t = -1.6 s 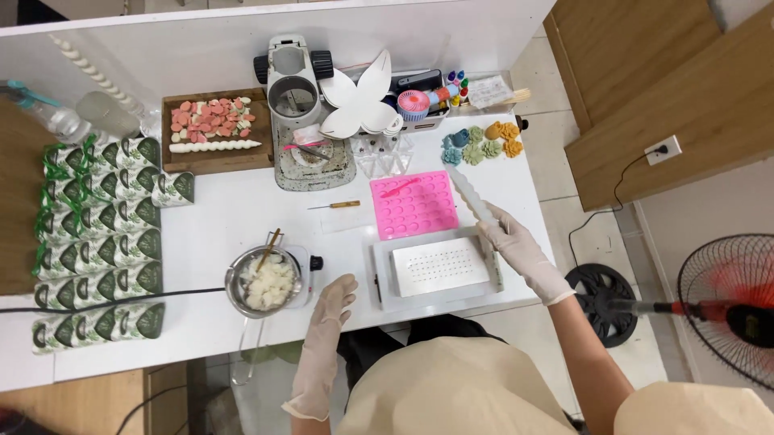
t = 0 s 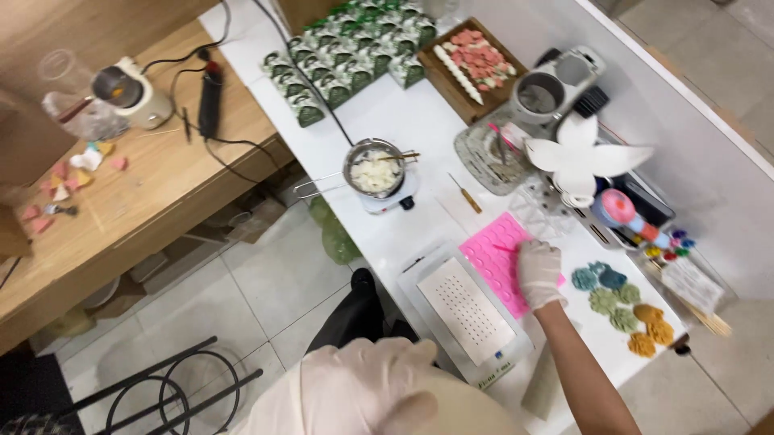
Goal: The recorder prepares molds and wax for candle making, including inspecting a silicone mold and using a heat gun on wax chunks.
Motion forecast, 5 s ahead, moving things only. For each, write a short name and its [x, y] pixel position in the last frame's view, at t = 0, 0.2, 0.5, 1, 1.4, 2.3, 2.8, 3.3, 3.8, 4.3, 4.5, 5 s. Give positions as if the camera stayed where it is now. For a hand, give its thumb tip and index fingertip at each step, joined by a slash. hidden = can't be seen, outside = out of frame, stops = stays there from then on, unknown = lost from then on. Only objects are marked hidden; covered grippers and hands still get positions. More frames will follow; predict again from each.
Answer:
thin pink plastic tool: [508, 249] [503, 217] [497, 179] [494, 161] stops
steel melting pot with wax chunks: [374, 169] [374, 169] [374, 169] [374, 169] [374, 169] [376, 175] [380, 175] [378, 173] [378, 168] [380, 174] [377, 177] [386, 187]
gold stirring spoon: [399, 157] [399, 157] [399, 157] [399, 157] [399, 157] [363, 139] [417, 160] [435, 181] [424, 196] [407, 177] [392, 172] [415, 187]
left hand: [393, 406]/[383, 356] [310, 370]/[322, 358] unknown
right hand: [526, 251]/[526, 250] [524, 249]/[527, 247] [498, 195]/[508, 193] [452, 153]/[458, 153] [408, 153]/[425, 144] [364, 157]/[369, 153] [433, 164]/[428, 165] [456, 186]/[448, 184] [442, 206]/[437, 202] [421, 191]/[419, 185] [401, 183]/[402, 172] [423, 195]/[418, 190]

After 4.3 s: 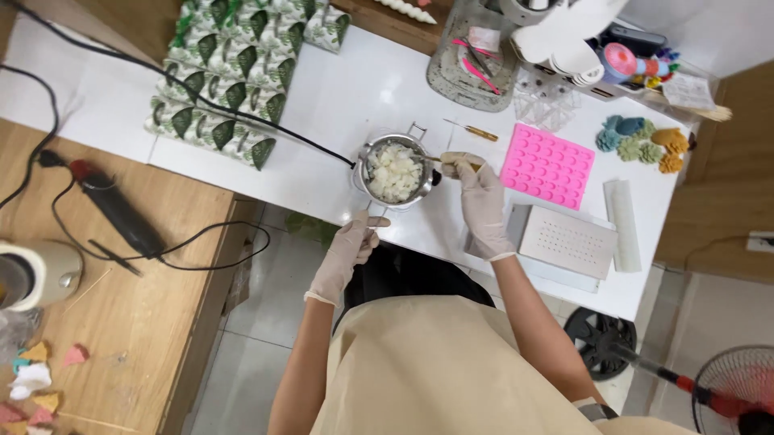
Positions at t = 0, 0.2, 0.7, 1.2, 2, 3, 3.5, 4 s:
steel melting pot with wax chunks: [395, 172] [396, 177] [406, 180] [400, 176] [405, 186] [394, 169] stops
gold stirring spoon: [435, 160] [424, 165] [441, 162] [435, 181] [452, 184] stops
left hand: [365, 211]/[388, 226] [366, 219]/[389, 229] [381, 223]/[404, 232] [379, 221]/[403, 227] [362, 242]/[383, 241] outside outside [223, 167]/[212, 141]
right hand: [461, 165]/[450, 159] [439, 171]/[433, 160] [458, 166]/[446, 162] [446, 183]/[440, 174] [478, 170]/[495, 135] outside [202, 31]/[203, 44] [419, 1]/[417, 12]

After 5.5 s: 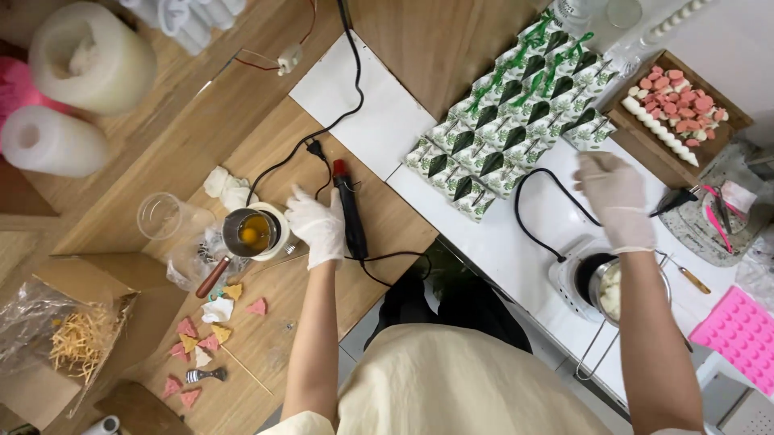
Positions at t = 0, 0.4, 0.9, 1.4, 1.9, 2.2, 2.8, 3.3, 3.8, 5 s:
steel melting pot with wax chunks: [619, 291] [619, 291] [619, 291] [619, 291] [619, 291] [619, 291] [619, 291] [619, 291] [645, 285] [640, 277]
black heat gun with red nozzle: [350, 210] [350, 210] [350, 210] [350, 210] [350, 210] [348, 217] [354, 253] [556, 362] [627, 398] [592, 375]
left hand: [330, 191]/[303, 192] [351, 223]/[345, 216] [324, 26]/[319, 16] outside/[348, 2] [344, 11]/[338, 3] [356, 167]/[324, 165] [381, 248]/[360, 254] [547, 294]/[546, 297] [602, 330]/[591, 318] [586, 300]/[591, 308]
right hand: [582, 162]/[577, 161] [357, 162]/[345, 174] outside/[370, 14] outside/[374, 2] outside [410, 132]/[410, 124] [377, 310]/[401, 262] outside outside [640, 401]/[595, 386]

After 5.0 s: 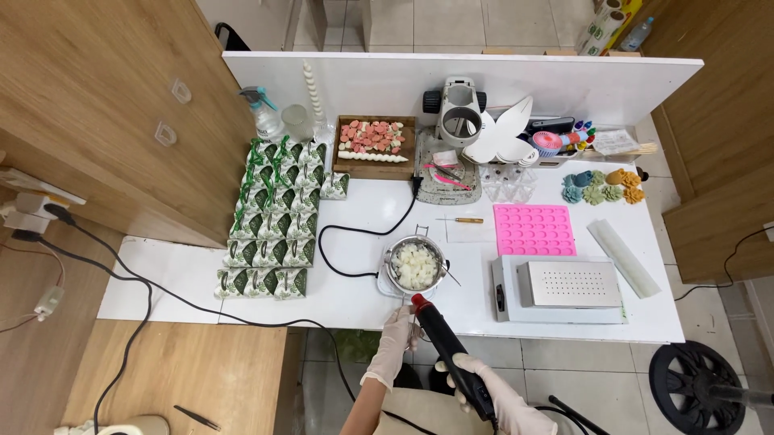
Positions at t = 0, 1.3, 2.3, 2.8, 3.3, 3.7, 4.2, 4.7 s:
black heat gun with red nozzle: [453, 356] [448, 350] [449, 353] [452, 352] [456, 350] [450, 348] [452, 344] [461, 343]
right hand: [459, 354]/[440, 369] [445, 338]/[432, 364] [445, 337]/[433, 363] [450, 337]/[432, 360] [451, 334]/[435, 358] [446, 334]/[432, 357] [449, 330]/[434, 353] [454, 328]/[440, 350]

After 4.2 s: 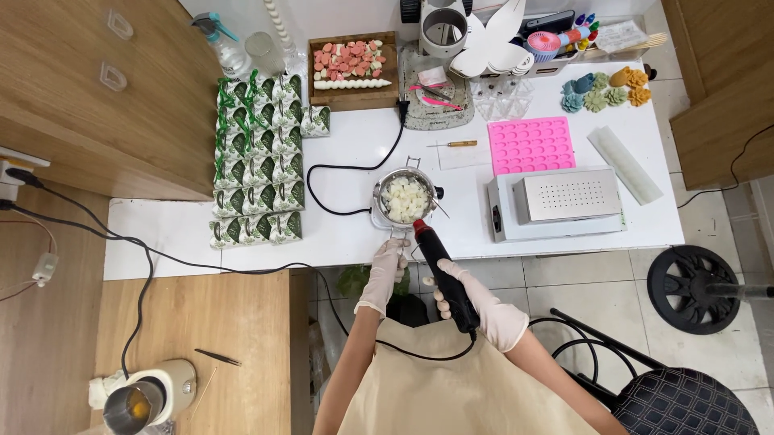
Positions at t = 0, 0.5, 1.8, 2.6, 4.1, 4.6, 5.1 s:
black heat gun with red nozzle: [445, 274] [454, 273] [459, 271] [463, 272] [468, 267] stops
left hand: [395, 241]/[408, 243] [387, 237]/[399, 240] [380, 230]/[390, 240] [386, 226]/[399, 245] [391, 225]/[405, 248] [391, 224]/[403, 248] [387, 218]/[398, 243]
right hand: [443, 261]/[429, 284] [448, 259]/[435, 281] [457, 256]/[443, 281] [461, 257]/[448, 281] [466, 252]/[452, 277] [468, 252]/[454, 276] [473, 248]/[459, 273]

